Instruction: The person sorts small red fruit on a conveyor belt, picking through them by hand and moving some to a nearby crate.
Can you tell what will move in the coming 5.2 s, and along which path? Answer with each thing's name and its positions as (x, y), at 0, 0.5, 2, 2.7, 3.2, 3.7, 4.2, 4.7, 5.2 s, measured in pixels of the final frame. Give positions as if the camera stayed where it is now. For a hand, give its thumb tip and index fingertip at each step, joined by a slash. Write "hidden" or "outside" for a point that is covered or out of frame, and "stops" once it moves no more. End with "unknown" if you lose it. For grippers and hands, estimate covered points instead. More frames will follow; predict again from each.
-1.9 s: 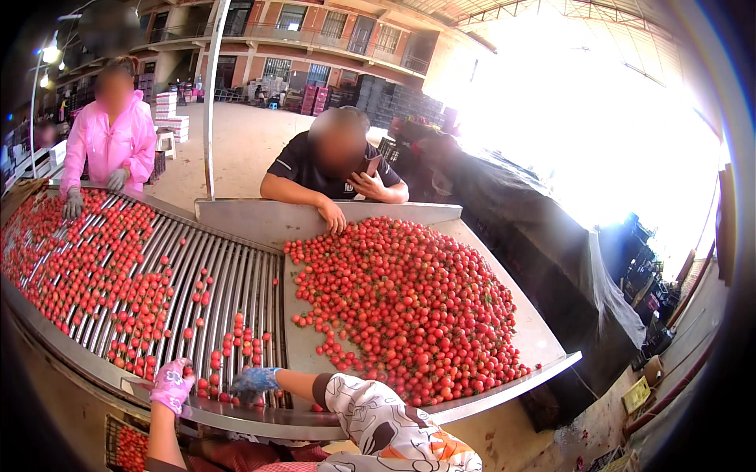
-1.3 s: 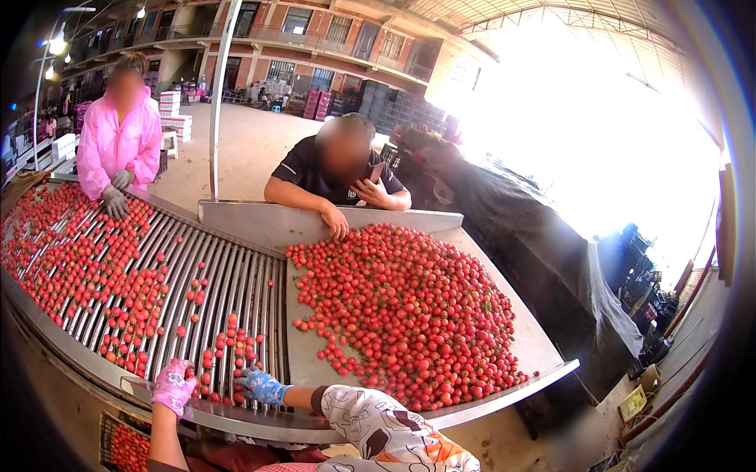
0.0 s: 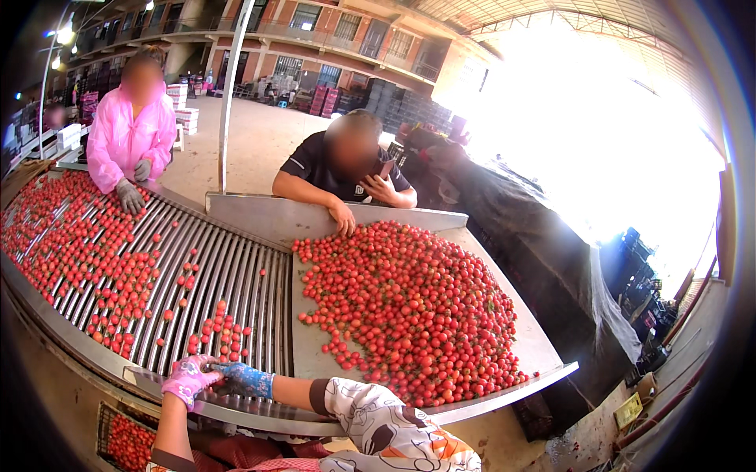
handful of small red tomatoes: hidden hidden (200, 353) (196, 354) (206, 354) (159, 414) outside (174, 470) (176, 436)
small red tomato: hidden hidden hidden hidden (233, 371) (253, 365) hidden hidden hidden
left hand: (220, 378)/(218, 364) (215, 372)/(205, 364) (206, 352)/(206, 348) (204, 355)/(203, 345) (215, 358)/(212, 344) (143, 405)/(156, 404) (151, 464)/(154, 462) (159, 465)/(160, 460) (159, 433)/(163, 422)
right hand: (210, 369)/(203, 370) (215, 353)/(201, 362) (222, 355)/(217, 359) (223, 363)/(215, 355) (233, 369)/(228, 370) (257, 365)/(256, 359) (256, 324)/(251, 320) (245, 309)/(245, 302) (222, 338)/(218, 328)

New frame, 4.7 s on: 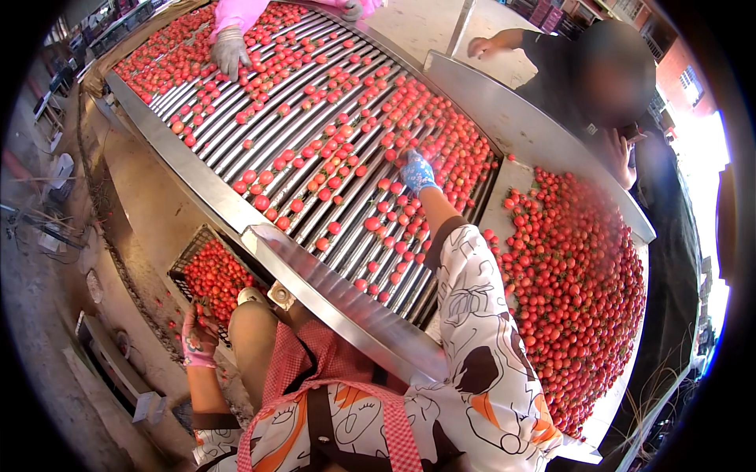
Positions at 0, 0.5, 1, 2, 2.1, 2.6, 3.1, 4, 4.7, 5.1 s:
handful of small red tomatoes: (204, 316) (221, 299) (242, 322) hidden hidden hidden hidden hidden hidden hidden
left hand: (190, 307)/(195, 300) (200, 290)/(213, 276) (226, 293)/(248, 289) (177, 285)/(188, 283) (172, 294)/(182, 289) (305, 270)/(302, 247) (295, 278)/(296, 268) (349, 267)/(344, 252) (348, 266)/(344, 249) (351, 268)/(349, 252)
right hand: (400, 165)/(404, 157) (355, 192)/(356, 178) (261, 339)/(238, 311) (442, 195)/(443, 181) (433, 189)/(434, 186) (384, 238)/(385, 232) (492, 299)/(500, 270) (453, 252)/(458, 236) (466, 325)/(465, 315) (435, 270)/(436, 264)

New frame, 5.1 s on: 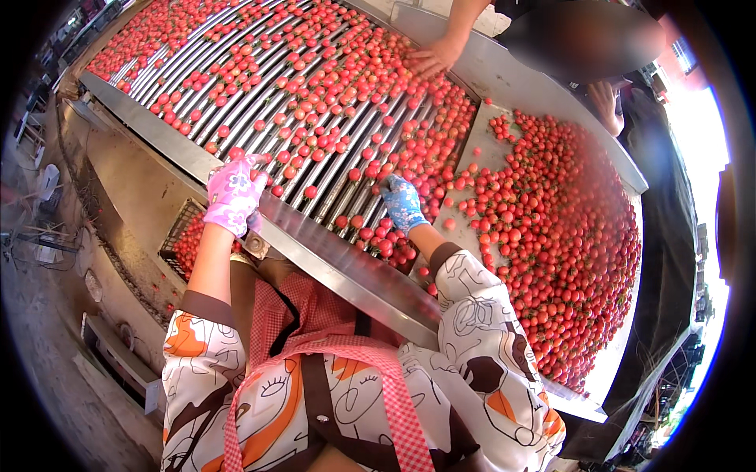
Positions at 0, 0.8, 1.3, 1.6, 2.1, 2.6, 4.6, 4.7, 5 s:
left hand: (261, 177)/(260, 162) (311, 195)/(318, 192) (304, 191)/(311, 189) (305, 197)/(313, 193) (312, 205)/(319, 202) (325, 209)/(333, 208) (379, 239)/(387, 234) (380, 239)/(388, 233) (385, 238)/(393, 230)
right hand: (382, 192)/(382, 186) (368, 222)/(376, 190) (437, 172)/(441, 165) (394, 183)/(395, 173) (393, 194)/(408, 167) (439, 136)/(445, 129) (480, 125)/(484, 121) (475, 122)/(478, 117) (439, 142)/(441, 130)

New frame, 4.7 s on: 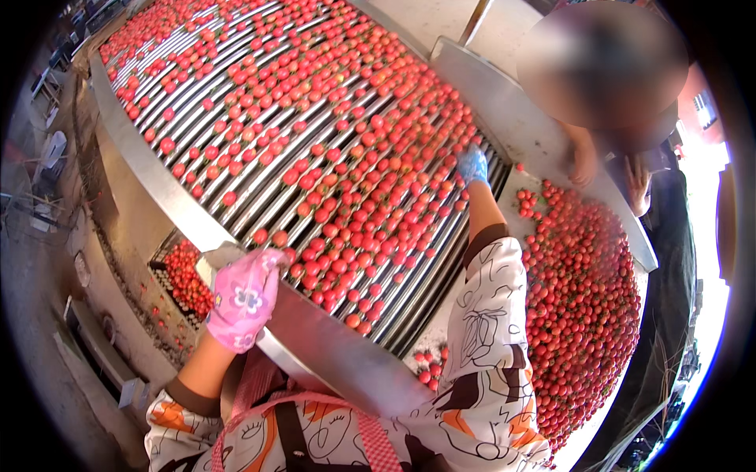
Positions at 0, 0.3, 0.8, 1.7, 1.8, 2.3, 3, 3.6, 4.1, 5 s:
handful of small red tomatoes: hidden hidden hidden (327, 282) (323, 287) (327, 275) (354, 288) (362, 292) (372, 300) (388, 307)
left hand: (273, 268)/(283, 264) (280, 269)/(291, 261) (299, 252)/(306, 242) (328, 256)/(339, 253) (333, 258)/(346, 256) (324, 248)/(337, 242) (344, 261)/(363, 254) (345, 269)/(360, 267) (358, 279)/(372, 274) (370, 294)/(383, 286)
right hand: (461, 154)/(466, 150) (406, 170)/(411, 157) (415, 256)/(416, 243) (357, 274)/(364, 253) (357, 276)/(361, 254) (410, 246)/(409, 228) (381, 267)/(388, 252) (388, 238)/(394, 213) (431, 204)/(433, 193) (407, 207)/(397, 211)

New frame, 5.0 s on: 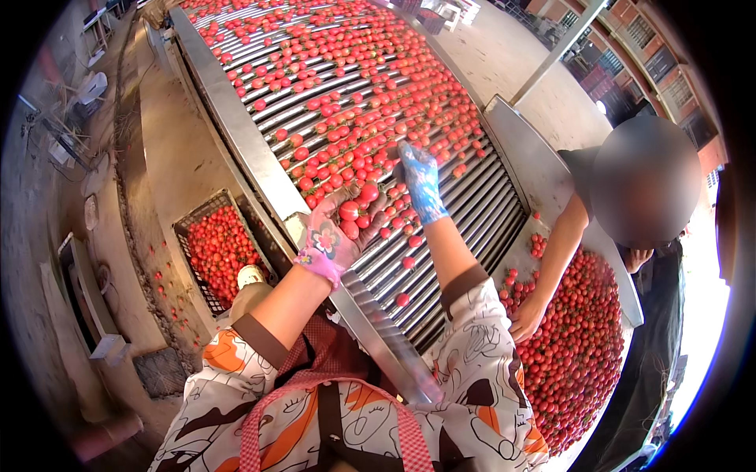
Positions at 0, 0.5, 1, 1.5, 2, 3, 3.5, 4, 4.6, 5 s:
handful of small red tomatoes: (358, 210) (375, 227) (231, 305) hidden hidden hidden hidden hidden hidden hidden
small red tomato: hidden (397, 141) (317, 245) hidden hidden hidden hidden hidden hidden hidden
left hand: (345, 192)/(358, 189) (369, 210)/(384, 206) (215, 288)/(225, 286) (171, 274)/(183, 272) (189, 311)/(192, 313) (358, 247)/(350, 224) (360, 251)/(355, 233) (363, 258)/(360, 241) (380, 271)/(379, 262) (379, 270)/(378, 264)
right hand: (395, 148)/(387, 153) (399, 145)/(405, 133) (319, 252)/(310, 229) (231, 376)/(185, 308) outside (487, 408)/(515, 384) (442, 389)/(470, 364) (405, 330)/(420, 302) (465, 281)/(484, 270) (460, 258)/(475, 249)

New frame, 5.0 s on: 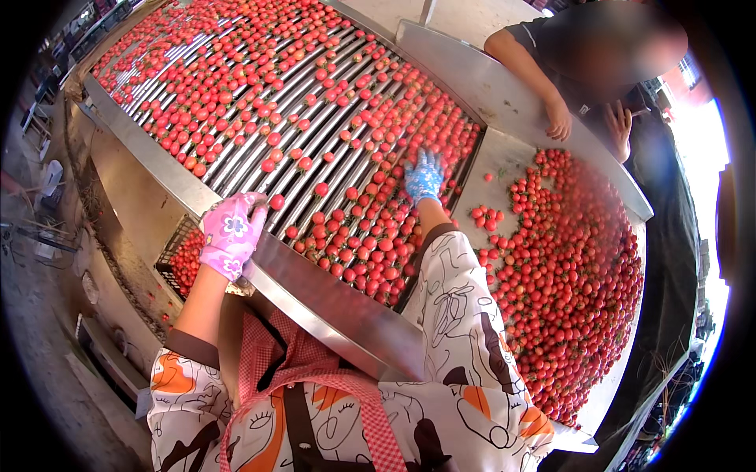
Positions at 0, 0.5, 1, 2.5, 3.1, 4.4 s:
left hand: (258, 208)/(258, 201) (267, 205)/(269, 199) (273, 210)/(274, 198) (308, 210)/(327, 212) (318, 214)/(334, 213) (317, 221)/(328, 215)
right hand: (403, 164)/(420, 149) (415, 232)/(427, 206) (392, 198)/(392, 187) (377, 264)/(375, 231) (388, 271)/(389, 265) (429, 165)/(438, 154)

